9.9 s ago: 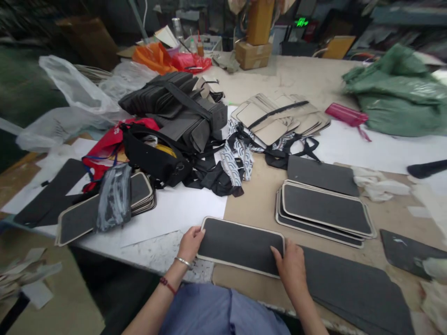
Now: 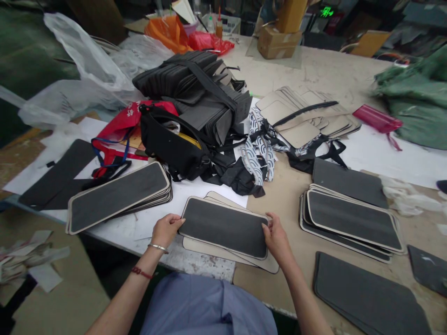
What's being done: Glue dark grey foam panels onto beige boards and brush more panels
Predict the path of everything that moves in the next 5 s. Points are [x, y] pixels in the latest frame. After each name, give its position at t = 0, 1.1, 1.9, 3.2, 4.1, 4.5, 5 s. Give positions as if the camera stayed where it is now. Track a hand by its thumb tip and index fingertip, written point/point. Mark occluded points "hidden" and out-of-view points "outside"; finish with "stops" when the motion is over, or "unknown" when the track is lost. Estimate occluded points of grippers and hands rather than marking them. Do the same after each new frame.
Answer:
dark grey foam panel: [224, 227] [225, 224] [231, 228] [237, 240] [240, 234] stops
beige board: [225, 228] [225, 228] [231, 230] [237, 242] [241, 235] stops
left hand: [184, 220]/[181, 222] [188, 215]/[183, 223] [189, 223]/[186, 230] [206, 231]/[192, 235] stops
right hand: [265, 225]/[265, 215] [264, 223]/[264, 215] [278, 228]/[280, 229] [276, 236]/[276, 231] [190, 251]/[197, 224] [227, 239]/[236, 218] [287, 244]/[287, 233]

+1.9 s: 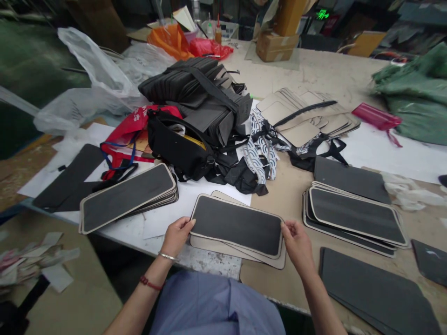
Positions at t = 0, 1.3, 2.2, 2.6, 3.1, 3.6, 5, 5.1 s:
dark grey foam panel: [236, 225] [242, 237] [244, 231] [243, 232] [243, 232] [245, 236] [254, 238] [253, 238]
beige board: [236, 226] [242, 238] [245, 232] [244, 232] [243, 232] [246, 238] [255, 240] [254, 240]
left hand: [195, 221]/[192, 228] [211, 228]/[198, 233] [208, 230]/[198, 235] [208, 230]/[199, 235] [209, 230]/[199, 235] [209, 229]/[204, 236] [210, 235]/[208, 242] [208, 238]/[205, 245]
right hand: [282, 223]/[283, 225] [279, 232]/[279, 228] [197, 248]/[203, 222] [232, 236]/[240, 215] [290, 240]/[290, 230] [287, 247]/[294, 261] [295, 251]/[297, 258] [294, 252]/[295, 257]

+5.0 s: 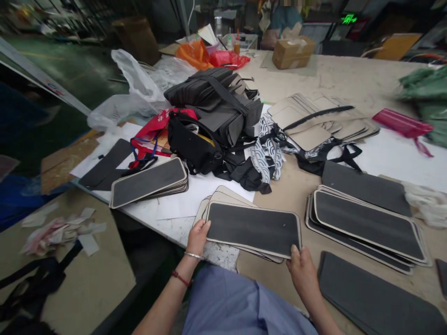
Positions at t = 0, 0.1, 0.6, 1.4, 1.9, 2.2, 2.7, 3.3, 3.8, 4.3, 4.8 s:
dark grey foam panel: [252, 230] [251, 229] [230, 240] [239, 239] [239, 229] [232, 229] [234, 244] [231, 228] [235, 234] [240, 239] [242, 239]
beige board: [252, 231] [251, 230] [231, 241] [240, 240] [246, 233] [250, 232] [250, 232] [233, 230] [236, 236] [240, 240] [243, 240]
left hand: [212, 221]/[210, 228] [210, 223]/[207, 230] [240, 217]/[238, 219] [245, 214]/[244, 211] [263, 236]/[255, 232] [251, 236]/[248, 245] [241, 235]/[235, 242] [257, 235]/[250, 240] [247, 222]/[240, 208] [242, 205]/[239, 208] [256, 204]/[254, 206]
right hand: [291, 246]/[294, 255] [290, 246]/[292, 253] [267, 235]/[269, 242] [275, 233]/[272, 243] [274, 243]/[263, 251] [271, 240]/[261, 249] [278, 231]/[270, 242] [262, 242]/[250, 231] [267, 237]/[257, 239] [283, 225]/[277, 239] [293, 227]/[284, 223]

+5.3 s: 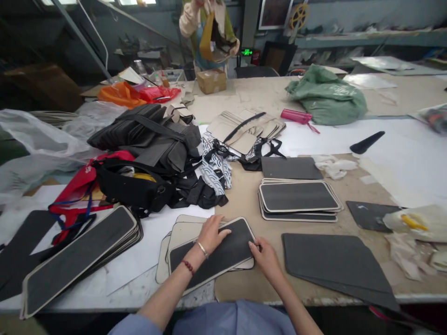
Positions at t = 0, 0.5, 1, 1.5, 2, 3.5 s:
left hand: [228, 232]/[227, 220] [225, 252]/[222, 231] [224, 251]/[223, 230] [225, 252]/[227, 232] [228, 251]/[226, 231] [251, 256]/[246, 238]
right hand: [251, 242]/[255, 249] [249, 244]/[246, 245] [251, 234]/[253, 240] [250, 233]/[254, 240] [253, 228]/[257, 231] [248, 251]/[255, 260]

